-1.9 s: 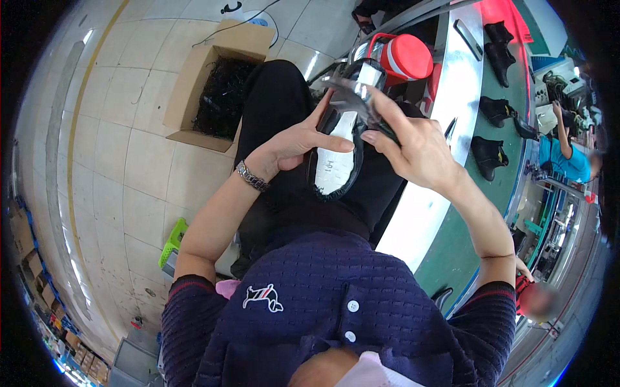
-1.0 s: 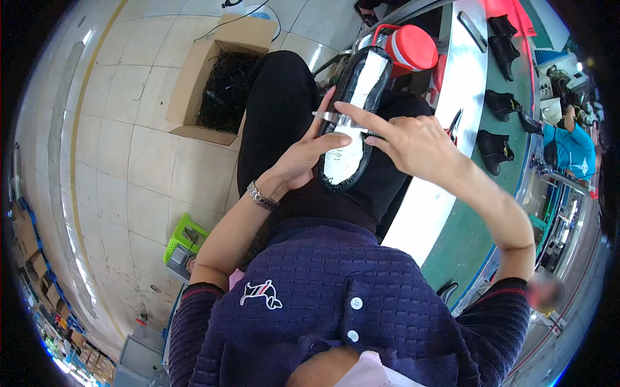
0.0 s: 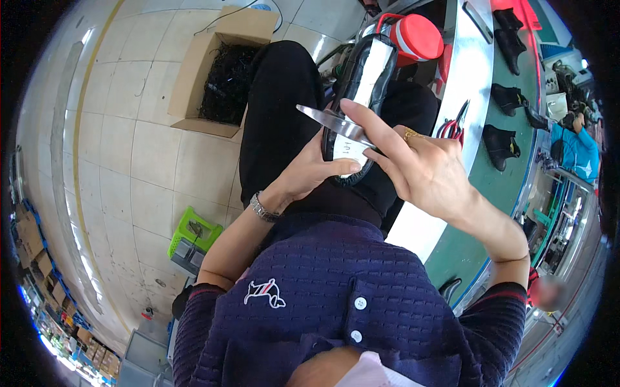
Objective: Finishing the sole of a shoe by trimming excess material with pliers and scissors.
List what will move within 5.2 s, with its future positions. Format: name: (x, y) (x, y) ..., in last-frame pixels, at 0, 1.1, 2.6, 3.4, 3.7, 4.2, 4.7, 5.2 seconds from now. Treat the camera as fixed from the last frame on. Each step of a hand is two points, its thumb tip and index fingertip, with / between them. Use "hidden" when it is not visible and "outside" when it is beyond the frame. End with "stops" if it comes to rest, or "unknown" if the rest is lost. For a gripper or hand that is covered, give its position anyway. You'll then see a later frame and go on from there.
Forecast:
green-handled lasting pliers: (356, 134) (432, 124) (446, 54) (429, 69) (434, 96) (418, 153) (435, 170) (425, 171)
black ankle boot with white insole: (358, 108) (350, 110) (357, 110) (355, 110) (354, 110) (365, 106) (366, 128) (368, 133)
left hand: (360, 167)/(356, 129) (351, 183)/(349, 156) (356, 115)/(338, 83) (364, 122)/(347, 84) (350, 99)/(342, 84) (381, 105)/(361, 86) (351, 180)/(347, 81) (387, 125)/(364, 101)
right hand: (379, 152)/(348, 111) (405, 166)/(402, 114) (407, 98)/(412, 53) (399, 117)/(399, 70) (403, 149)/(405, 97) (394, 187)/(403, 146) (401, 186)/(395, 180) (385, 175)/(391, 201)

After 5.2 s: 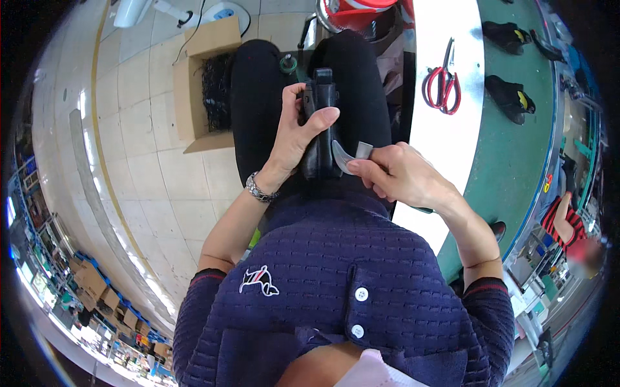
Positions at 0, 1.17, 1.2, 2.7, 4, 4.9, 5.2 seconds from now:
green-handled lasting pliers: (366, 164) (526, 185) (526, 185) (445, 156) (324, 69) (259, 27) (314, 54)
black ankle boot with white insole: (322, 126) (510, 174) (513, 178) (505, 207) stops
black ankle boot with white insole: (510, 98) (510, 98) (510, 98) (262, 94) (318, 115) (309, 110) (311, 112)
left hand: (335, 112)/(315, 89) (509, 145)/(508, 131) (511, 157)/(511, 139) (266, 134)/(252, 100) (289, 41)/(296, 35) (289, 63)/(288, 39) (287, 68)/(288, 37)
right hand: (351, 164)/(372, 185) (503, 170)/(514, 174) (503, 158)/(514, 160) (435, 163)/(456, 153) (340, 101)/(337, 59) (328, 64)/(301, 9) (349, 96)/(338, 44)

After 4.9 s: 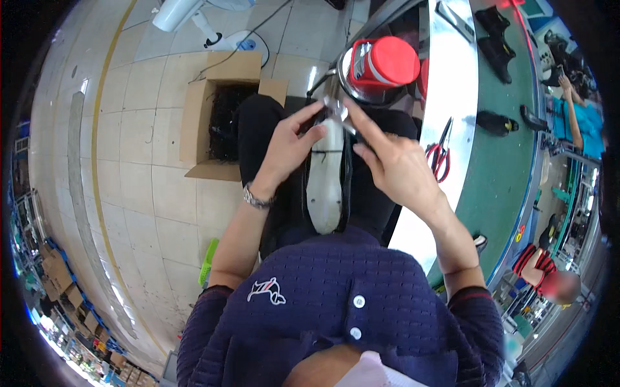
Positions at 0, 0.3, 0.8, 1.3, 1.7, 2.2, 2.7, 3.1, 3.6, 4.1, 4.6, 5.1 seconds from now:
green-handled lasting pliers: (347, 124) (366, 145) (447, 193) (451, 201) (451, 201) (451, 201) (451, 201) (451, 190) (460, 196) (470, 180) (474, 173) (472, 148)
red-handled scissors: (441, 153) (441, 153) (441, 153) (437, 170) (383, 230) (390, 208) (439, 150) (444, 138) stops
black ankle boot with white insole: (326, 169) (330, 172) (337, 181) (337, 181) (337, 181) (326, 180) (327, 176) (327, 176) (388, 129) (381, 132) (378, 133) (381, 125)
thin black strip: (327, 151) (327, 151) (327, 151) (327, 151) (327, 151) (327, 151) (206, 171) hidden hidden hidden hidden hidden
left hand: (326, 130)/(328, 106) (323, 134)/(327, 104) (349, 147)/(368, 113) (390, 317)/(390, 249) (316, 264)/(271, 135) (317, 158)/(309, 139) (221, 153)/(216, 144) (247, 140)/(231, 119) (407, 123)/(401, 106) (377, 143)/(385, 103) (372, 151)/(391, 119) (379, 143)/(393, 113)
right hand: (364, 145)/(359, 97) (368, 169)/(371, 126) (437, 196)/(452, 189) (431, 178)/(428, 172) (395, 245)/(360, 240) (372, 214)/(371, 222) (433, 157)/(442, 155) (439, 184)/(457, 184) (447, 190)/(441, 184) (416, 156)/(412, 123) (427, 160)/(431, 128) (422, 134)/(430, 106)

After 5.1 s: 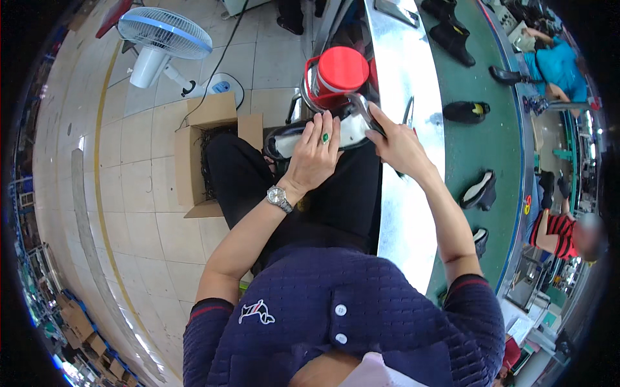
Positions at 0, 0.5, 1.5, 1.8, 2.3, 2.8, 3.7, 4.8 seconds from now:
green-handled lasting pliers: (372, 120) (356, 122) (306, 121) (300, 120) (284, 127) (287, 146) (229, 213) (170, 202)
black ankle boot with white insole: (325, 134) (322, 132) (317, 129) (316, 129) (312, 128) (317, 135) (274, 188) (274, 191)
left hand: (336, 151)/(336, 119) (337, 148)/(335, 117) (320, 146)/(315, 120) (317, 147)/(315, 124) (302, 156)/(295, 124) (302, 164)/(282, 108) (274, 207)/(266, 192) (277, 181)/(276, 155)
right hand: (371, 130)/(373, 100) (365, 132)/(365, 101) (349, 134)/(343, 96) (345, 137)/(336, 96) (331, 141)/(322, 102) (330, 152)/(320, 120) (318, 214)/(284, 190) (299, 160)/(267, 135)

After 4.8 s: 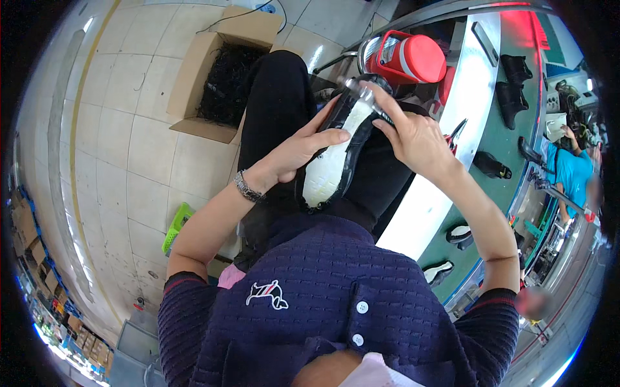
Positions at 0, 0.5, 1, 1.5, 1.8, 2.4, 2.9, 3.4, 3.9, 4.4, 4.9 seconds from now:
green-handled lasting pliers: (372, 104) (359, 117) (364, 173) (353, 181) (341, 154) (339, 163) (347, 193) (312, 205) (320, 182) (376, 105) (386, 111)
left hand: (347, 134)/(339, 103) (343, 148)/(332, 109) (311, 125)/(333, 115) (335, 152)/(335, 116) (338, 164)/(331, 116) (329, 185)/(327, 120) (322, 160)/(322, 126) (341, 209)/(339, 183) (334, 209)/(333, 186) (346, 166)/(331, 110) (356, 139)/(343, 111)
right hand: (380, 123)/(370, 81) (370, 141)/(359, 99) (387, 193)/(361, 154) (384, 189)/(345, 171) (365, 176)/(334, 134) (365, 181)/(336, 145) (384, 201)/(342, 181) (359, 209)/(306, 197) (360, 187)/(330, 154) (391, 138)/(376, 92) (387, 132)/(394, 93)

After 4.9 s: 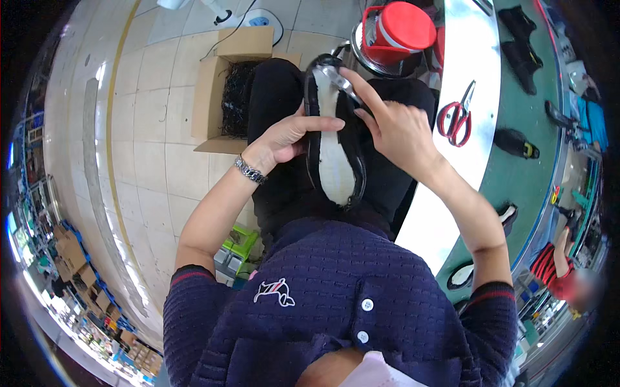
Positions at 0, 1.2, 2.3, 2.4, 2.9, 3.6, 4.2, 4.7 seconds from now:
green-handled lasting pliers: (349, 89) (383, 214) (452, 194) stops
black ankle boot with white insole: (333, 134) (347, 170) (395, 161) (443, 160) (519, 186) (524, 191) (537, 203) (537, 203)
black ankle boot with white insole: (516, 143) (516, 143) (516, 143) (516, 143) (516, 143) (519, 215) (344, 137) (317, 120)
left hand: (336, 127)/(329, 101) (366, 160)/(348, 140) (366, 92)/(401, 117) (428, 86)/(440, 104) (455, 125)/(453, 117) (437, 222)/(483, 160) (340, 189)/(331, 106) (317, 187)/(303, 114)
right hand: (365, 112)/(354, 68) (364, 211)/(389, 239) (412, 214)/(438, 171) (414, 242)/(463, 180) (522, 192)/(528, 194) (550, 195)/(543, 193) (473, 226)/(468, 210) (521, 266)/(517, 257)

